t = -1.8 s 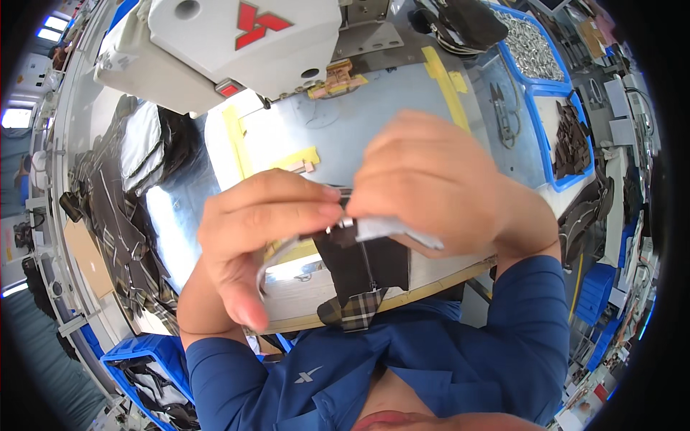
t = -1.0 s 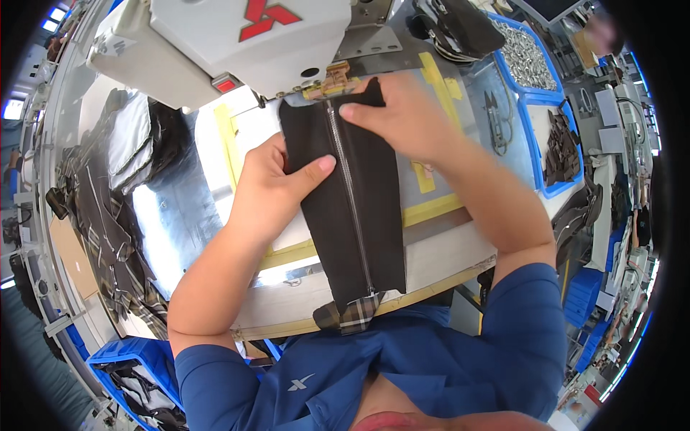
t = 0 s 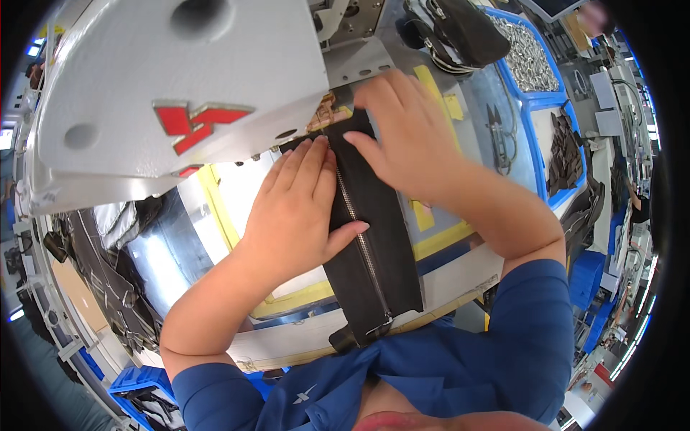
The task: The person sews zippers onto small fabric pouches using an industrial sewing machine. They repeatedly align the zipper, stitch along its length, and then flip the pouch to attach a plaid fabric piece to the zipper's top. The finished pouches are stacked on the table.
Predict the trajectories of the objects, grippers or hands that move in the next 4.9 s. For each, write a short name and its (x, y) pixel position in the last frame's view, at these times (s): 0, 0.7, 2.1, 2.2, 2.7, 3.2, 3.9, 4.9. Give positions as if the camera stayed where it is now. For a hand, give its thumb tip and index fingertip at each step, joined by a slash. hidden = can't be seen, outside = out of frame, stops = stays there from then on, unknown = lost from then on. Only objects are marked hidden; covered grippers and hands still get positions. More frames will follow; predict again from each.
small dark fabric tab: hidden hidden hidden hidden (550, 101) (334, 142) (335, 158) (331, 149)
left hand: (355, 231)/(329, 155) (353, 227)/(331, 153) (330, 204)/(321, 148) (331, 202)/(322, 147) (346, 208)/(329, 150) (363, 234)/(352, 171) (361, 239)/(350, 181) (343, 214)/(328, 159)
right hand: (355, 144)/(359, 111) (347, 198)/(340, 156) (521, 88)/(526, 92) (547, 102)/(550, 107) (544, 103)/(548, 103) (355, 146)/(341, 135) (352, 159)/(345, 149) (358, 168)/(352, 157)

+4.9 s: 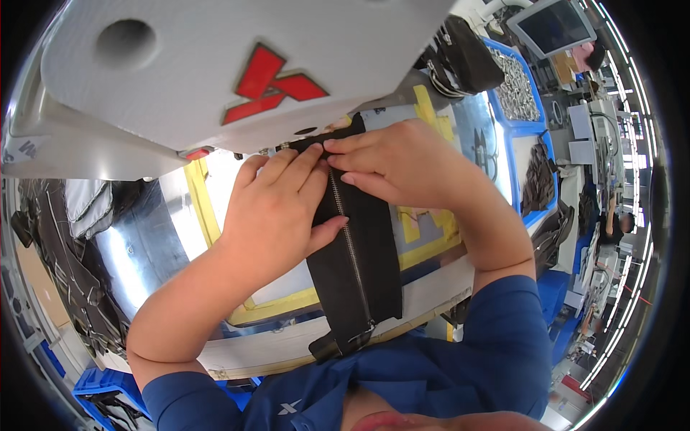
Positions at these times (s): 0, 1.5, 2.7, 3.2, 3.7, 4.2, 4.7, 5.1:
dark zipper panel with plaid end: (349, 237) (327, 244) (344, 238) (344, 238) (347, 240) stops
metal D-ring: hidden hidden hidden (511, 92) (352, 138) (328, 156) (329, 146) (332, 148)
left hand: (330, 221)/(321, 164) (321, 218)/(292, 171) (330, 223)/(314, 162) (337, 229)/(329, 181) (337, 226)/(328, 170) (338, 229)/(324, 165) (339, 233)/(328, 164) (335, 232)/(324, 160)
right hand: (350, 176)/(344, 165) (322, 167)/(310, 155) (508, 95)/(507, 90) (513, 88)/(517, 90) (367, 130)/(362, 119) (344, 155)/(334, 145) (333, 141)/(339, 136) (344, 146)/(335, 135)

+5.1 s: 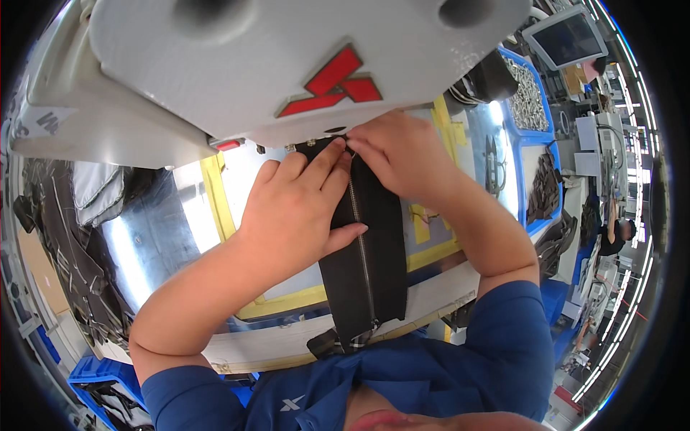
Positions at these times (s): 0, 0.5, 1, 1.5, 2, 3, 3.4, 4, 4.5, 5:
dark zipper panel with plaid end: (362, 239) (361, 236) (360, 234) (337, 237) (339, 237) (339, 251) (337, 247) (339, 255) (338, 256) (340, 250)
left hand: (348, 230)/(342, 159) (348, 227)/(340, 160) (342, 222)/(337, 159) (327, 204)/(309, 151) (328, 204)/(311, 153) (342, 241)/(307, 148) (340, 259)/(304, 150) (337, 248)/(302, 142) (338, 244)/(303, 142) (340, 239)/(304, 137)
right hand: (361, 147)/(353, 135) (370, 168)/(352, 142) (361, 162)/(352, 144) (335, 154)/(332, 146) (342, 157)/(335, 151) (327, 192)/(327, 144) (323, 207)/(327, 144) (320, 202)/(327, 138) (319, 199)/(326, 137) (321, 197)/(325, 132)

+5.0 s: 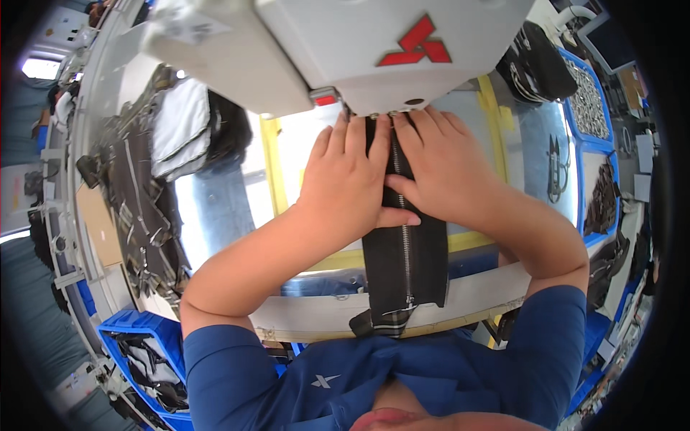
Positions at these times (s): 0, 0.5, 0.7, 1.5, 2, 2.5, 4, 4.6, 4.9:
dark zipper panel with plaid end: (405, 228) (393, 211) (399, 212) (399, 224) stops
small black pouch with grey lining: (194, 129) (195, 128) (189, 130) (414, 210) (410, 209) (407, 212) (406, 213) (396, 168) (397, 157)
left hand: (407, 218)/(382, 117) (191, 138)/(185, 125) (153, 136)/(149, 129) (364, 164)/(359, 143) (364, 166)/(363, 152) (372, 173)/(368, 160) (372, 173)/(371, 163) (361, 116)/(340, 109) (348, 114)/(336, 97)
right hand: (394, 177)/(401, 116) (383, 171)/(397, 114) (388, 170)/(401, 115) (404, 163)/(399, 145) (405, 168)/(403, 158) (402, 172)/(400, 162) (399, 172)/(398, 165) (394, 113)/(404, 115) (394, 106)/(406, 106)

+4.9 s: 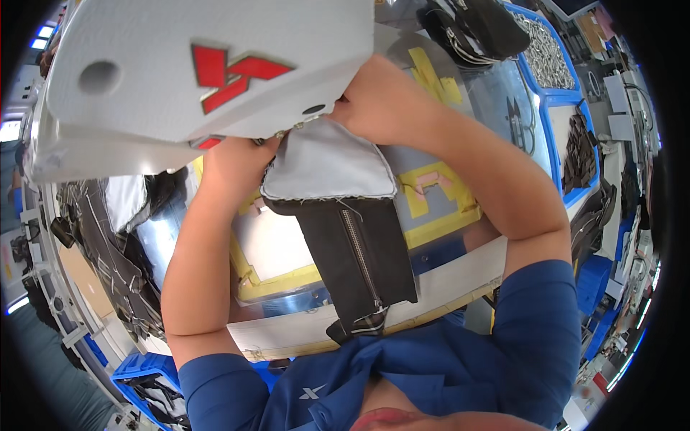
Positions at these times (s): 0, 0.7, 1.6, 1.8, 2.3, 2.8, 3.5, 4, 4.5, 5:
small black pouch with grey lining: (328, 165) (319, 168) (324, 164) (326, 161) (328, 154) (326, 161) (350, 166) (331, 169) stops
left hand: (279, 125)/(266, 109) (270, 130)/(266, 114) (275, 133)/(269, 112) (275, 132)/(270, 113) (271, 132)/(273, 123) (258, 167)/(250, 138) (333, 222)/(337, 165) (326, 232)/(313, 186) (327, 232)/(311, 186) (322, 236)/(312, 187)

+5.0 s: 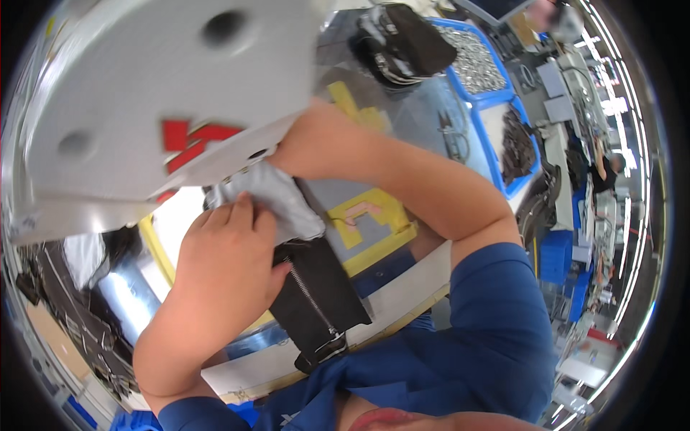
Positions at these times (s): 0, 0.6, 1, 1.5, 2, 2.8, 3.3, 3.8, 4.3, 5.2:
dark zipper panel with plaid end: (300, 269) (302, 261) (307, 257) (326, 252) (250, 317) (367, 298) (202, 287) (305, 276) (314, 275) (326, 300)
small black pouch with grey lining: (270, 203) (277, 196) (285, 193) (303, 187) (79, 311) (359, 412) (359, 397) (358, 377) (365, 378) (368, 367)
metal D-ring: hidden hidden hidden hidden (147, 321) (360, 397) (338, 390) (338, 350) (348, 352) (349, 342)
left hand: (275, 271)/(258, 226) (282, 271)/(278, 207) (287, 265)/(287, 207) (299, 241)/(304, 211) (49, 339)/(39, 337) (419, 430)/(429, 412) (93, 376)/(25, 254) (279, 236)/(271, 206) (311, 267)/(294, 223) (310, 298)/(302, 280)
right hand: (270, 143)/(275, 143) (279, 138)/(288, 134) (289, 139)/(297, 139) (296, 139)/(308, 133) (339, 311)/(342, 288) (387, 348)/(331, 314) (330, 356)/(300, 323) (300, 210)/(288, 191) (315, 208)/(292, 176) (330, 299)/(328, 222)

